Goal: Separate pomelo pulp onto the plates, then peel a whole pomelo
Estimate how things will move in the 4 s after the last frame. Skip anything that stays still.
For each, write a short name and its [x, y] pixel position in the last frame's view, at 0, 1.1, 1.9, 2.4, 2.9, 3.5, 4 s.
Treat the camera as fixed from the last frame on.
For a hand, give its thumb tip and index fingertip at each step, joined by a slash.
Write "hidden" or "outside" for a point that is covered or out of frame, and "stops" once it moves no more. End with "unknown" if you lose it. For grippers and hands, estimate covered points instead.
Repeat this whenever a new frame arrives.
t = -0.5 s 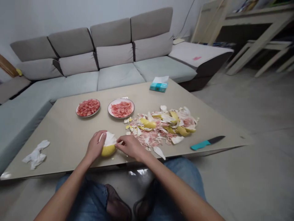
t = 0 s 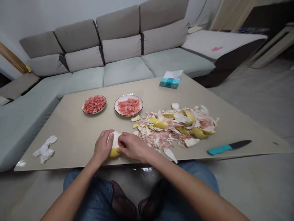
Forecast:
partly peeled yellow pomelo: [114, 145] [116, 145] [117, 146] [116, 147] [112, 146] [106, 150] [108, 152]
left hand: [112, 134]/[115, 132] [116, 138]/[117, 134] [114, 138]/[116, 134] [112, 140]/[115, 135] [107, 135]/[110, 132] [105, 138]/[109, 138] [106, 139]/[111, 140]
right hand: [119, 150]/[121, 147] [121, 150]/[119, 146] [121, 150]/[123, 147] [123, 152]/[122, 146] [122, 148]/[120, 144] [114, 156]/[113, 150] [116, 150]/[115, 151]

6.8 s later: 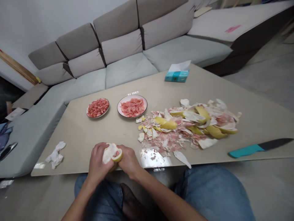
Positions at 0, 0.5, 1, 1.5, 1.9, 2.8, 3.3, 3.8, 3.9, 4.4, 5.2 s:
partly peeled yellow pomelo: [109, 156] [107, 160] [104, 161] [103, 160] [103, 159] [104, 159] [105, 157] [108, 156] [110, 157] [116, 158] [116, 158]
large yellow pomelo rind piece: [118, 155] [119, 155] [133, 132] [156, 122] [166, 122] stops
left hand: [112, 156]/[110, 146] [107, 159]/[105, 148] [103, 161]/[100, 151] [102, 159]/[100, 150] [102, 157]/[100, 148] [104, 160]/[103, 150] [104, 153]/[103, 145] [109, 144]/[113, 139] [112, 143]/[115, 140] [123, 137]/[123, 141] [123, 137]/[123, 143]
right hand: [117, 154]/[114, 150] [116, 152]/[112, 149] [126, 132]/[125, 132] [139, 122]/[139, 124] [117, 149]/[117, 147] [113, 151]/[114, 154] [120, 142]/[117, 147] [144, 139]/[139, 141] [144, 142]/[141, 146] [122, 160]/[119, 160] [124, 157]/[124, 156]

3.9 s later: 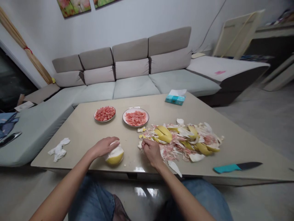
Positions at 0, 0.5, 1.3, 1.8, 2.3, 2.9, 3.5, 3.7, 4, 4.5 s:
partly peeled yellow pomelo: [114, 154] [119, 156] [119, 157] [120, 156] [119, 157] [119, 156] [118, 156] [116, 156] [116, 156] [113, 156]
left hand: [118, 142]/[120, 141] [127, 140]/[125, 144] [127, 139]/[126, 145] [125, 141]/[126, 146] [124, 141]/[124, 146] [122, 140]/[124, 145] [120, 141]/[123, 145] [118, 141]/[121, 145] [116, 143]/[120, 146] [108, 145]/[112, 143]
right hand: [145, 146]/[141, 149] [125, 157]/[122, 157] [126, 156]/[126, 156] [128, 158]/[126, 159] [123, 158]/[129, 165] [127, 159]/[129, 167] [127, 159]/[126, 166] [125, 158]/[127, 162] [125, 158]/[124, 161] [122, 158]/[121, 158]

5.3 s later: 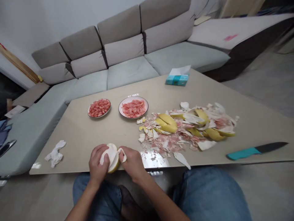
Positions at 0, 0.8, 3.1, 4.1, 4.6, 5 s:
narrow pomelo rind strip: [123, 155] [127, 154] [145, 123] [145, 123] [145, 123] hidden
small white pith scrap: hidden hidden hidden [114, 147] [134, 135] hidden
right hand: [121, 154]/[119, 155] [126, 148]/[124, 148] [117, 151]/[116, 151] [118, 145]/[117, 146] [137, 136]/[132, 133] [170, 112]/[164, 111]

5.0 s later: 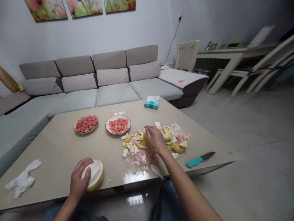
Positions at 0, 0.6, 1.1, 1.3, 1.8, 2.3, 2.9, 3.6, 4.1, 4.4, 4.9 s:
partly peeled yellow pomelo: [93, 175] [92, 175] [92, 174] [94, 174] [94, 174] [92, 172] [90, 172] [96, 171] [99, 170] [101, 169] [102, 170]
pile of pomelo peel and membrane scraps: [155, 144] [158, 143] [163, 141] [163, 141] [167, 139] [164, 142] [164, 142] [166, 142] stops
left hand: [90, 167]/[93, 163] [88, 166]/[91, 162] [88, 165]/[90, 161] [90, 165]/[93, 161] [90, 164]/[92, 161] [85, 163]/[88, 161] [81, 162]/[85, 161] [90, 159]/[95, 157] [99, 157]/[101, 157] [100, 157]/[102, 157] [101, 158]/[103, 159]
right hand: [146, 130]/[142, 129] [118, 146]/[118, 144] [140, 137]/[140, 137] [135, 142]/[135, 141] [143, 144]/[140, 144] [130, 155]/[127, 154] [142, 149]/[137, 145] [101, 176]/[101, 167] [99, 179]/[105, 173] [100, 177]/[105, 170] [106, 175]/[108, 169]

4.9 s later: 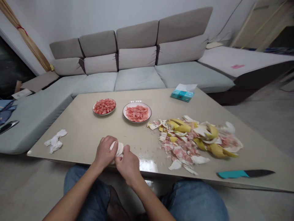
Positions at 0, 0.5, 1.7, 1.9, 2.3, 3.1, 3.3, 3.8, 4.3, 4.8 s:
left hand: [117, 142]/[118, 142] [115, 140]/[118, 141] [112, 139]/[115, 140] [111, 140]/[115, 141] [112, 136]/[115, 138] [120, 134]/[120, 139] [120, 135]/[121, 139] [121, 136]/[122, 140] [120, 136]/[122, 139] [113, 134]/[116, 138]
right hand: [120, 157]/[122, 153] [124, 154]/[121, 148] [121, 146]/[119, 147] [130, 142]/[128, 142] [171, 133]/[166, 130] [123, 151]/[121, 154] [123, 152]/[121, 154] [128, 151]/[128, 151] [124, 154]/[123, 153] [132, 153]/[130, 152]

